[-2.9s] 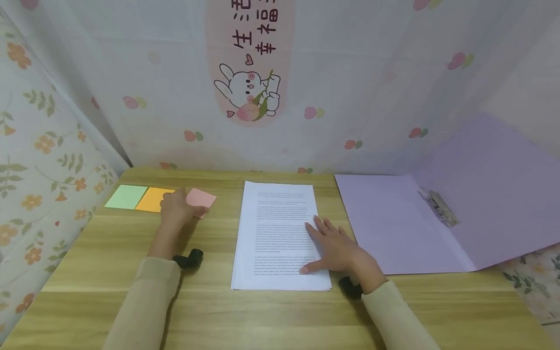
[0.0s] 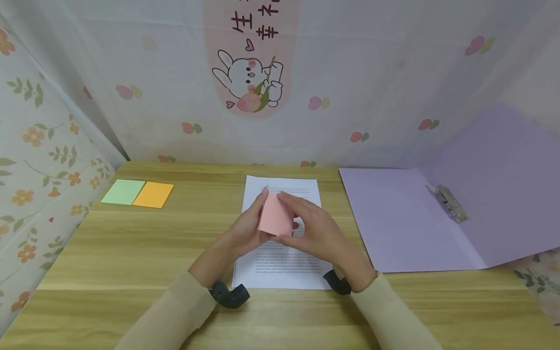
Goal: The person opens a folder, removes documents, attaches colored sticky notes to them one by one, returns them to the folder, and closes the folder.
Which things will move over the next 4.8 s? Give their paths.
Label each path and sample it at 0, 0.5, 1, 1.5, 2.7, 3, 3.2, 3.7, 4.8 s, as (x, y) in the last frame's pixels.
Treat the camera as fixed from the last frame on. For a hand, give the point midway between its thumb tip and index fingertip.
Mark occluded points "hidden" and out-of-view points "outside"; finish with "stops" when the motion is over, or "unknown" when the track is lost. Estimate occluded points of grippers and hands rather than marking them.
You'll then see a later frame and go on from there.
pink sticky note pad: (276, 216) (272, 218) (272, 219) (274, 220) (274, 217) (275, 216) (275, 216) (272, 214) (189, 231)
single pink sticky note: hidden (275, 206) (281, 205) (288, 201) (295, 196) (297, 195) (299, 194) (305, 191) (311, 188)
left hand: (282, 195) (280, 194) (281, 194) (281, 194) (282, 192) (282, 193) (282, 193) (280, 193) (196, 217)
right hand: (280, 219) (285, 215) (293, 209) (299, 202) (308, 194) (309, 192) (311, 191) (317, 188) (320, 186)

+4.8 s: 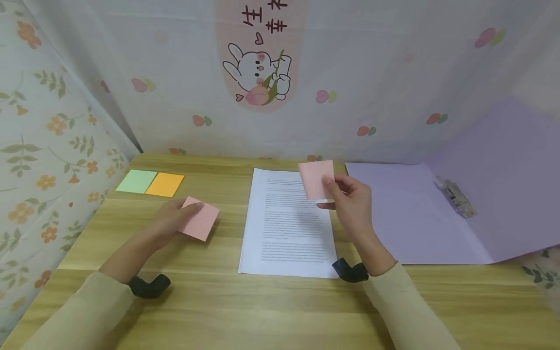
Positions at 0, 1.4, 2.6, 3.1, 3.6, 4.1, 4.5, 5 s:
pink sticky note pad: (199, 219) (164, 232) stops
single pink sticky note: (317, 180) (307, 183) (287, 195) (289, 205) (285, 203) (277, 210) (275, 215) (276, 216)
left hand: (205, 207) (166, 210) (279, 187) (278, 190) (274, 195) (267, 202) stops
right hand: (326, 178) (317, 182) (295, 205) (308, 195) (302, 192) (290, 202) (289, 206) (290, 206)

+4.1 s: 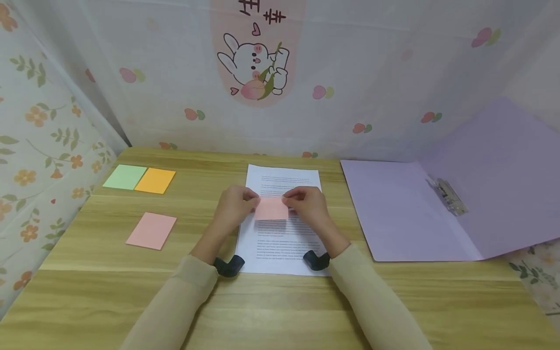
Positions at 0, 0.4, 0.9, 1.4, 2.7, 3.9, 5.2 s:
left hand: (262, 200) (260, 203) (261, 204) (261, 204) (266, 213) (266, 214) (151, 174)
right hand: (286, 200) (285, 203) (286, 204) (285, 205) (281, 210) (281, 218) (281, 218)

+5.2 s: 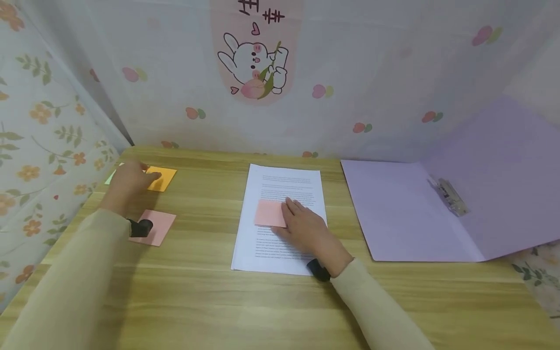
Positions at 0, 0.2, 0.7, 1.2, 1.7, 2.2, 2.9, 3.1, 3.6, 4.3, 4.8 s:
orange sticky note pad: (158, 179) (158, 179) (160, 178) (162, 181) (167, 175) (176, 170) (192, 176) (203, 177) (238, 188) (266, 204) (265, 205)
left hand: (152, 173) (157, 181) (158, 182) (161, 182) (167, 180) (175, 171) (191, 154) (207, 153) (242, 167) (274, 183) (273, 182)

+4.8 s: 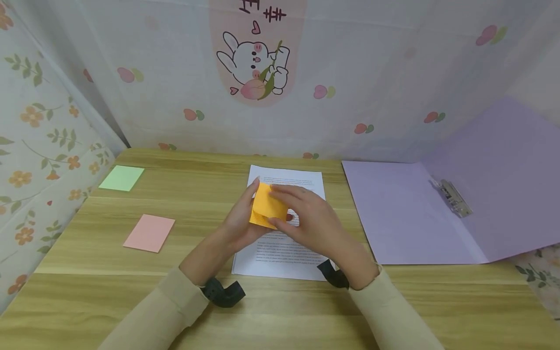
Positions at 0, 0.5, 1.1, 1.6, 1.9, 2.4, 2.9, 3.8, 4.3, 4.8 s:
orange sticky note pad: (267, 209) (270, 211) (271, 209) (267, 207) (260, 208) (222, 221) (123, 217) (117, 228) stops
single orange sticky note: (271, 201) (280, 198) (293, 191) (306, 182) (304, 178) (302, 181) (301, 183) (307, 181) (302, 183) (300, 190)
left hand: (275, 185) (276, 188) (278, 187) (272, 183) (270, 195) (228, 213) (126, 211) (119, 222) (194, 198) (280, 189)
right hand: (272, 209) (286, 199) (304, 185) (317, 177) (316, 176) (314, 178) (312, 181) (318, 180) (315, 185) (306, 191)

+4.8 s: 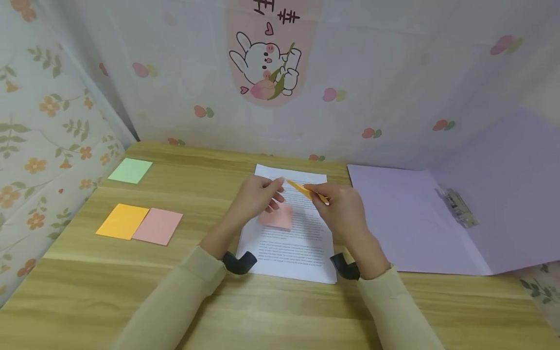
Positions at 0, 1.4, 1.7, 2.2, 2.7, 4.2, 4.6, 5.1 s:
single orange sticky note: (305, 191) (311, 207) (311, 205) (310, 205) (309, 207) (303, 207) (309, 207) (309, 207)
left hand: (286, 189) (302, 195) (297, 194) (295, 203) (301, 210) stops
right hand: (312, 192) (326, 193) (327, 193) (325, 194) (322, 196) (308, 206) (326, 205) (324, 205)

